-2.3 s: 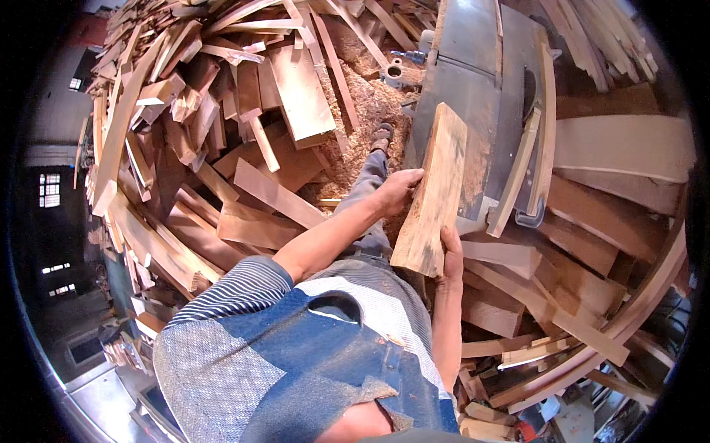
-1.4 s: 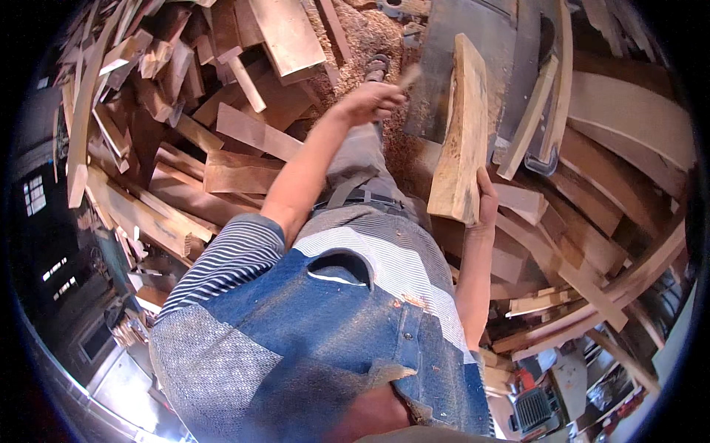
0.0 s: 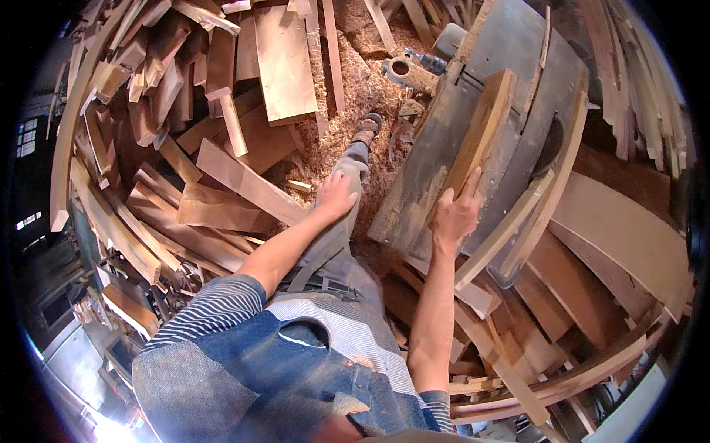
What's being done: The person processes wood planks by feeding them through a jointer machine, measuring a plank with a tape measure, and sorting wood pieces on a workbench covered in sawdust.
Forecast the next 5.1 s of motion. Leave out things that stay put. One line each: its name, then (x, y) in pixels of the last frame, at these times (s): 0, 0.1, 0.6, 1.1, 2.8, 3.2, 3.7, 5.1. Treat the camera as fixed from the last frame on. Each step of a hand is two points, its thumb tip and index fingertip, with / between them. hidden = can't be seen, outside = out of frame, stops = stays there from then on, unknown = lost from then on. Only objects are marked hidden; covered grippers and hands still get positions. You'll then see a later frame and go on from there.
thick rough wooden plank: (479, 142) (486, 126) (511, 64) (524, 37) (520, 46) (522, 49) (454, 179) (525, 35)
left hand: (355, 196)/(346, 181) (355, 192)/(346, 176) (362, 174)/(348, 156) (367, 170)/(355, 154) (356, 161)/(344, 144) (354, 166)/(343, 152) (358, 182)/(347, 166) (365, 154)/(355, 140)
right hand: (456, 194)/(480, 170) (464, 177)/(489, 153) (506, 94)/(523, 74) (520, 62)/(534, 47) (516, 73)/(531, 56) (518, 76)/(534, 58) (421, 243)/(447, 224) (523, 58)/(539, 44)

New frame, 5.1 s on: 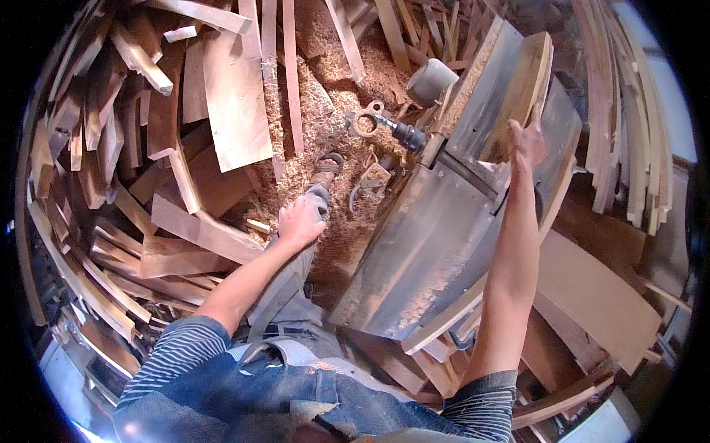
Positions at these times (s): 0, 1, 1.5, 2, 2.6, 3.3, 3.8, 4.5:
thick rough wooden plank: (524, 94) (385, 360) (387, 335) (379, 344) (421, 301) (463, 225) (511, 136) (476, 198)
left hand: (322, 223)/(312, 205) (387, 344)/(409, 344) (385, 321)/(399, 320) (385, 332)/(404, 332) (340, 282)/(334, 268) (321, 246)/(305, 230) (323, 234)/(308, 217) (319, 244)/(304, 227)
right hand: (515, 125)/(537, 106) (388, 386)/(377, 369) (389, 374)/(384, 358) (384, 370)/(370, 355) (397, 327)/(432, 310) (436, 258)/(469, 237) (501, 161)/(526, 137) (452, 237)/(484, 213)

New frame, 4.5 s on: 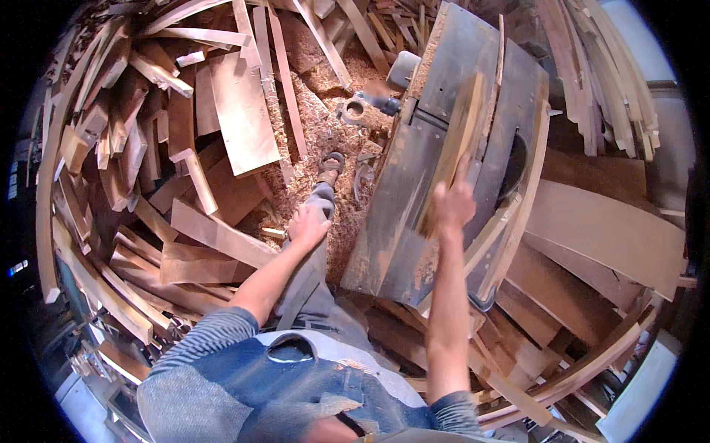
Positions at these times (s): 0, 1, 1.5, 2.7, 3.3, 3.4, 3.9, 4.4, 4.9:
thick rough wooden plank: (458, 144) (463, 93) (477, 55) (403, 302) (406, 259) (400, 256) (399, 249) (412, 218) (427, 185)
left hand: (329, 224)/(314, 211) (334, 215)/(318, 198) (326, 206)/(312, 190) (401, 273)/(424, 279) (410, 269)/(400, 236) (413, 260)/(412, 234) (421, 231)/(420, 206) (432, 208)/(430, 184) (445, 180)/(443, 154)
right hand: (446, 185)/(469, 156) (460, 119)/(476, 92) (475, 76)/(489, 54) (420, 365)/(430, 341) (379, 324)/(372, 316) (376, 319)/(372, 311) (377, 323)/(386, 316) (373, 271)/(402, 247) (387, 238)/(415, 215)

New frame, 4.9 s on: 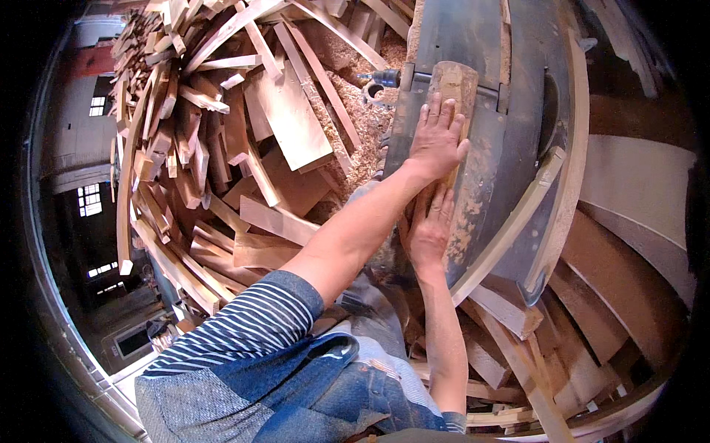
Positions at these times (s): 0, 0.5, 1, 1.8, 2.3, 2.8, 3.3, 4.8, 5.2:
thick rough wooden plank: (442, 150) (447, 132) (449, 128) (452, 115) (460, 99) (459, 80) (465, 63) (469, 24) (402, 72)
long narrow wooden stick: (515, 227) (515, 227) (513, 227) (541, 232) (535, 228) stops
left hand: (466, 142)/(458, 114) (471, 125)/(463, 97) (474, 100)/(467, 74) (479, 76)/(472, 52) (483, 60)/(473, 29) (483, 44)/(475, 13) (487, 30)/(478, 6) (487, 18)/outside (387, 35)/(431, 47)
right hand: (404, 212)/(428, 183) (412, 193)/(435, 165) (471, 278)/(496, 275) (512, 298)/(521, 308) (478, 292)/(482, 299) (450, 288)/(450, 300) (451, 286)/(451, 303) (454, 289)/(453, 303) (456, 278)/(457, 292)

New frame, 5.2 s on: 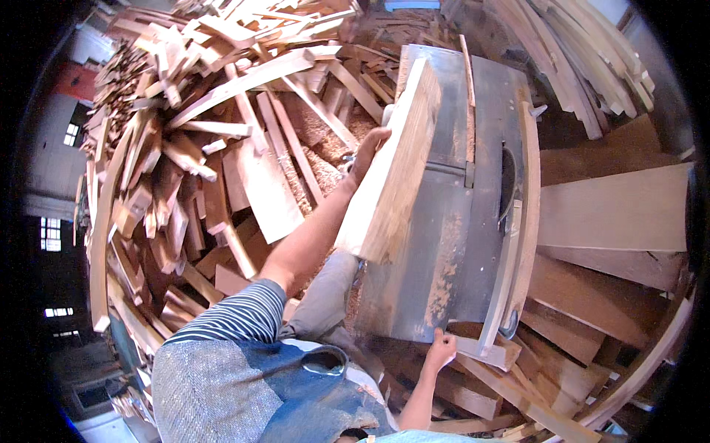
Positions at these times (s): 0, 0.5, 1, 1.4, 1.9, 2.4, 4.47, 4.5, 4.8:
thick rough wooden plank: (394, 161) (372, 308) (409, 304) (408, 282) (411, 226) (415, 186) (433, 111) (433, 110) (430, 106)
left hand: (386, 128)/(417, 137) (358, 281)/(397, 281) (426, 293)/(395, 262) (427, 284)/(416, 260) (429, 222)/(416, 197) (433, 177)/(418, 154) (453, 88)/(442, 62) (455, 89)/(443, 62) (446, 101)/(429, 70)
right hand: (437, 331)/(440, 343) (420, 365)/(421, 369) (405, 387)/(405, 364) (402, 351)/(388, 352) (408, 309)/(396, 320) (413, 268)/(401, 281) (423, 308)/(421, 318) stops

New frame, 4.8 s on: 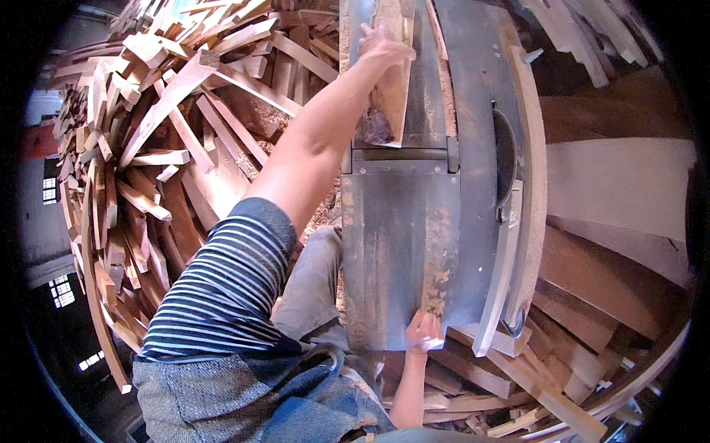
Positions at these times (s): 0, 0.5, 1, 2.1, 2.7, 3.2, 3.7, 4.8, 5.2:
thick rough wooden plank: (388, 69) (349, 275) (382, 326) (403, 301) stops
yellow tape measure: hidden hidden hidden hidden hidden hidden (420, 442) (358, 382) (367, 372)
left hand: (409, 59)/(379, 22) (304, 244)/(348, 220) (365, 315)/(368, 300) (375, 315)/(365, 292) (353, 330)/(355, 308) (345, 334)/(346, 317) (386, 389)/(383, 387) (350, 372)/(353, 369) (348, 342)/(347, 336)
right hand: (422, 309)/(422, 321) (424, 327)/(425, 327) (408, 413)/(405, 413) (382, 425)/(379, 422) (373, 410)/(371, 406) (369, 408)/(368, 405) (394, 439)/(399, 430) (356, 389)/(362, 370) (356, 380)/(370, 361)

